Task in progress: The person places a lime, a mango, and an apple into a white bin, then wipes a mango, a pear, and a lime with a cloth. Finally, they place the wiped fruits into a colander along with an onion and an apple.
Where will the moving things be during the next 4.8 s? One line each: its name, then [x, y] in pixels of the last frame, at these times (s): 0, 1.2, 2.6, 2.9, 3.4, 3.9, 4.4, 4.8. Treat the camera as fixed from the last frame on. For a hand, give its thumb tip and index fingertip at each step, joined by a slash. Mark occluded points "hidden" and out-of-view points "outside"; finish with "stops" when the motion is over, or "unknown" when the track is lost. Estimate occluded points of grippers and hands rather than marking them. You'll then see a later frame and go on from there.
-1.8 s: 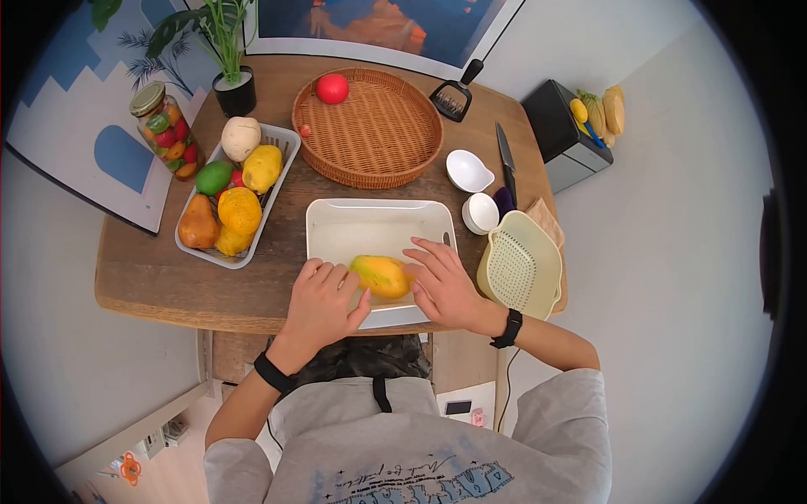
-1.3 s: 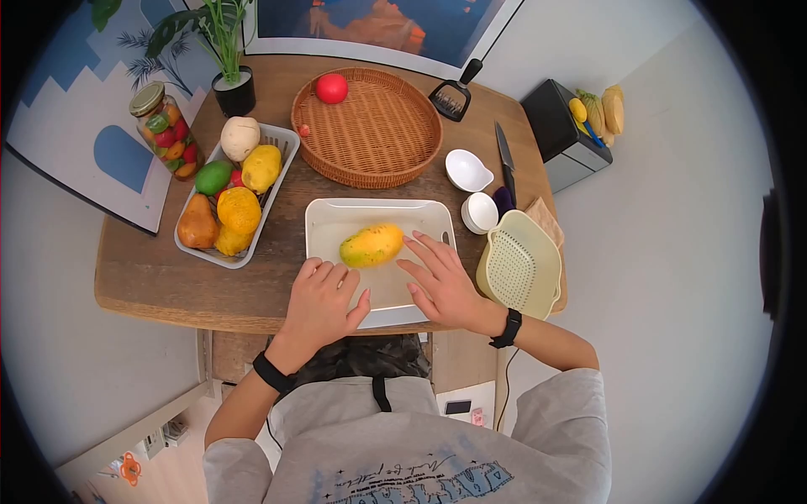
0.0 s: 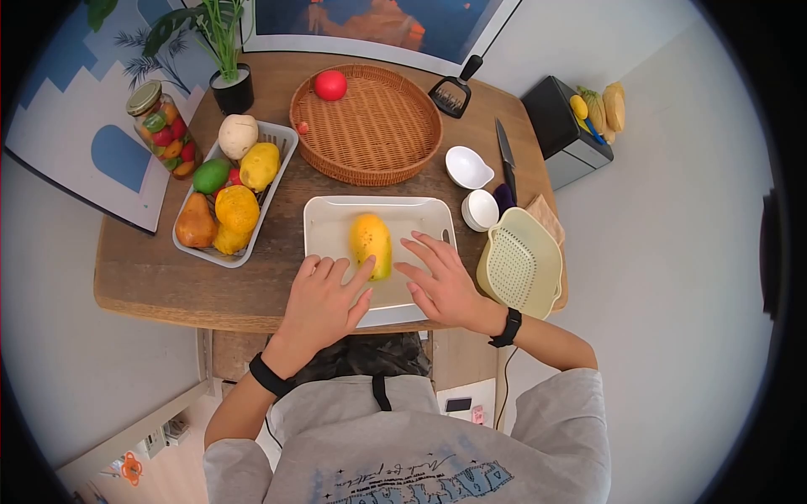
yellow speckled mango: [371, 246] [392, 259] [401, 275] [387, 278] [376, 274] [359, 279] [353, 281] [352, 283]
left hand: [365, 294]/[371, 261] [367, 294]/[354, 276] [366, 292]/[354, 277] [365, 293]/[354, 278] [367, 293]/[361, 262] [362, 293]/[353, 277] [363, 295]/[355, 272] [359, 296]/[355, 268]
right hand: [412, 285]/[401, 266] [407, 290]/[399, 257] [413, 284]/[406, 259] [416, 294]/[407, 269] [411, 296]/[402, 275] [414, 297]/[407, 283] stops

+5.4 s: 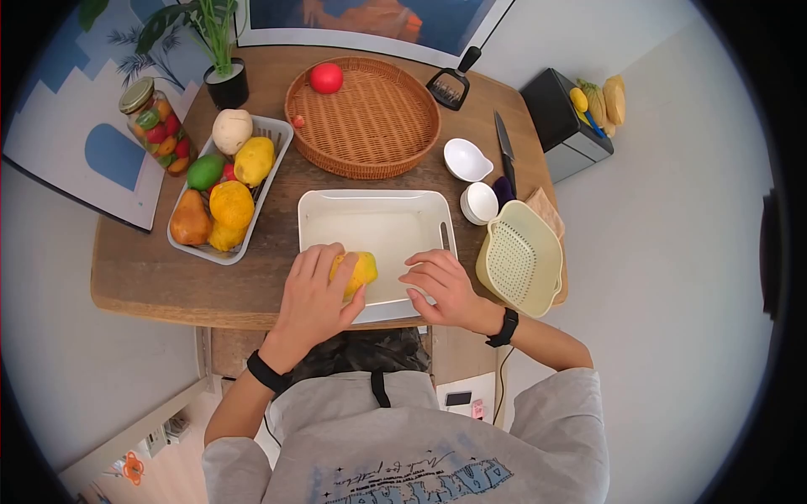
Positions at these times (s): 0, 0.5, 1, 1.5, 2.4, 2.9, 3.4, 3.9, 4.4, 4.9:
yellow speckled mango: [349, 270] [358, 280] [369, 276] [354, 264] [360, 267] [364, 269] [386, 245] [414, 240] [232, 168] [210, 166]
left hand: [358, 290]/[353, 258] [356, 292]/[352, 258] [354, 293]/[350, 261] [359, 289]/[356, 259] [357, 287]/[348, 242] unknown

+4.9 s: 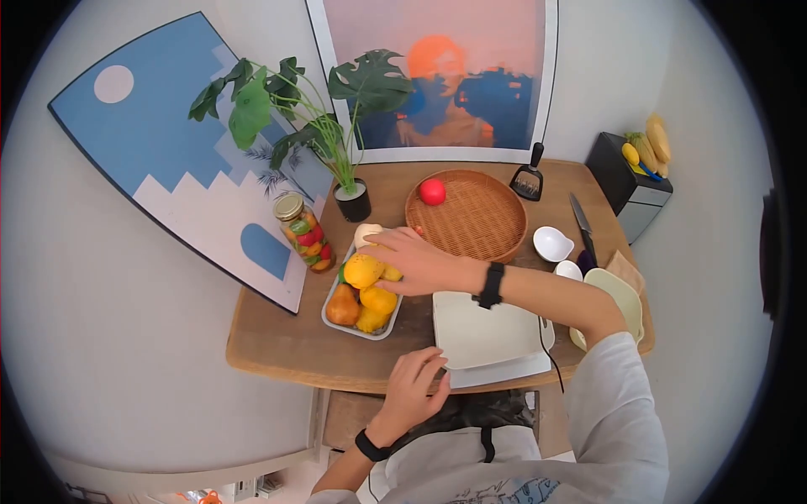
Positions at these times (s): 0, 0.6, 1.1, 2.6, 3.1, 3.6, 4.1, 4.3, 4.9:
left hand: [445, 374]/[443, 360] [506, 349]/[496, 329] [500, 355]/[494, 350] [500, 387]/[508, 371] [495, 385]/[488, 379] [473, 377]/[466, 388] [509, 397]/[469, 434] [469, 378]/[452, 391] [450, 369]/[435, 367]
right hand: [384, 283]/[362, 251] [517, 381]/[492, 323] [519, 404]/[499, 359] [516, 428]/[528, 399] [515, 425]/[526, 400] [517, 405]/[528, 386] stops

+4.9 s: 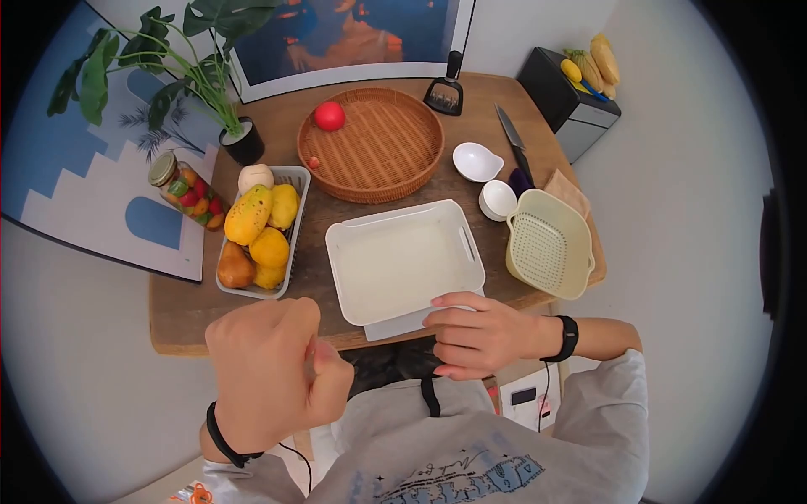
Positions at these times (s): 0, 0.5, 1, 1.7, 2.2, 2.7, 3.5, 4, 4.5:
red apple: [329, 116] [329, 116] [329, 116] [329, 116] [329, 116] [329, 116] [329, 116] [328, 113] [396, 136]
left hand: [318, 356]/[292, 360] outside outside outside outside/[327, 500] [323, 306]/[317, 314] [327, 311]/[323, 325] [331, 315]/[320, 328] [334, 311]/[323, 328]
right hand: [436, 367]/[449, 346] [434, 365]/[445, 346] [432, 365]/[448, 346] [431, 362]/[447, 346] [429, 357]/[441, 342] [439, 302]/[443, 288] [333, 124]/[337, 97] [319, 130]/[332, 102] [403, 114]/[378, 125]

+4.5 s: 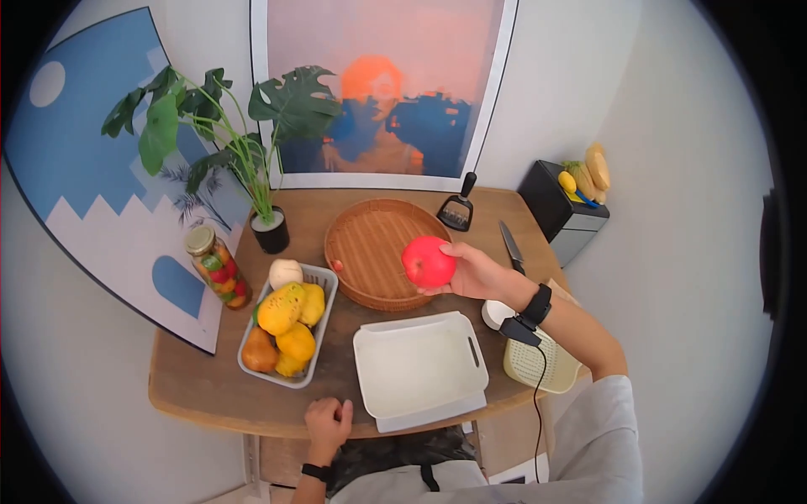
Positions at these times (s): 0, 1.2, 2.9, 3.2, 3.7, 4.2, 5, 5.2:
red apple: [429, 262] [428, 361] [421, 368] [421, 360] stops
right hand: [438, 245]/[413, 249] [437, 380]/[411, 352] [438, 378]/[414, 355] [435, 373]/[413, 348] stops

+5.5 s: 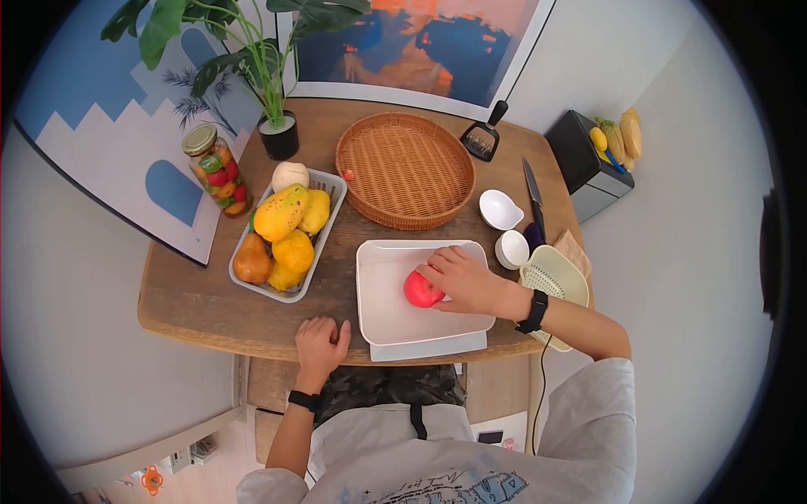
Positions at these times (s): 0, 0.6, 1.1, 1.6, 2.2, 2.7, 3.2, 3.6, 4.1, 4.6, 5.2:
right hand: [438, 304]/[420, 271] [436, 305]/[421, 271] [435, 302]/[427, 267] [437, 296]/[430, 260] [440, 297]/[432, 260] [440, 297]/[430, 259] [439, 301]/[429, 262] [441, 300]/[432, 264] [440, 304]/[431, 267] [436, 306]/[426, 270] [458, 297]/[467, 271]

